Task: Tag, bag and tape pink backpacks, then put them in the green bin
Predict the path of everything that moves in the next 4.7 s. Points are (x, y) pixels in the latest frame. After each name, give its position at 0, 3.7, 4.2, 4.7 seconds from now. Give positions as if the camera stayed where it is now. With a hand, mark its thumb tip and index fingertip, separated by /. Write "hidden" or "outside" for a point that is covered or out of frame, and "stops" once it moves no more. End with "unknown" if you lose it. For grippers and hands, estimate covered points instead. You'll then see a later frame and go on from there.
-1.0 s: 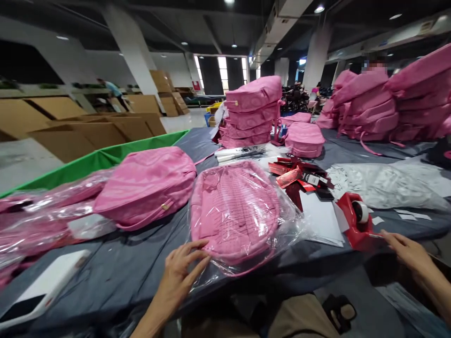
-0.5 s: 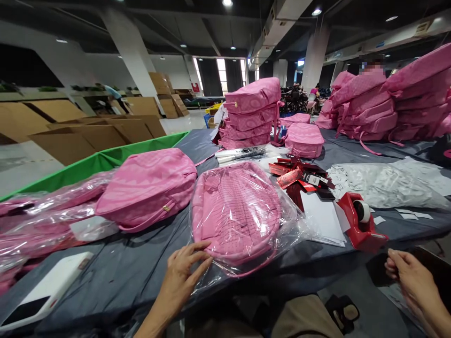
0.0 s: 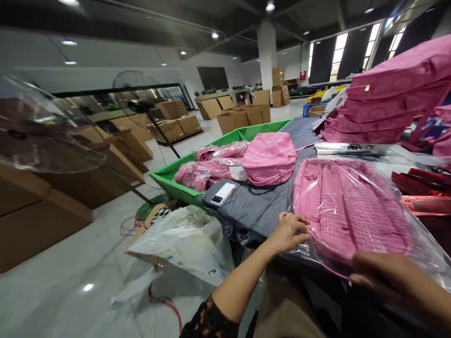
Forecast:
pink backpack: (270, 158) (330, 228) (323, 209) (319, 200)
left hand: (313, 239)/(313, 238) (277, 230)/(271, 204) (293, 191)/(285, 181) (264, 172)/(263, 171)

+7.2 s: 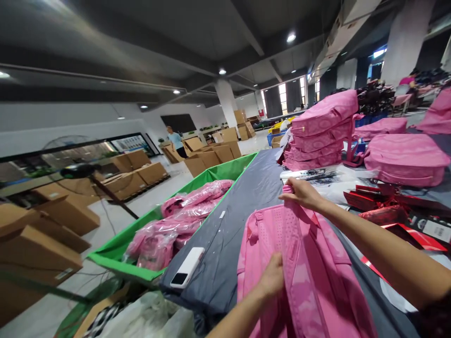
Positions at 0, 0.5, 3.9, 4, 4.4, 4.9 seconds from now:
pink backpack: (300, 272) (294, 247) (287, 232) (293, 235) (298, 243) (301, 247)
left hand: (309, 259)/(306, 263) (266, 230)/(261, 221) (273, 219)/(276, 213) (272, 219)/(275, 214) (275, 218)/(274, 211) (269, 210)/(269, 205)
right hand: (274, 193)/(286, 190) (293, 205)/(293, 200) unknown

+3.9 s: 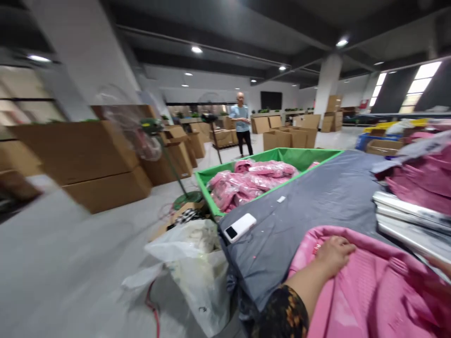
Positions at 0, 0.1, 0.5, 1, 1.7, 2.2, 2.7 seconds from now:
pink backpack: (366, 291) (377, 307) (382, 326) (385, 337) outside outside outside
left hand: (349, 256)/(356, 251) (347, 254)/(355, 250) (352, 256)/(354, 246) (346, 239)/(347, 232) outside outside outside/(380, 322)

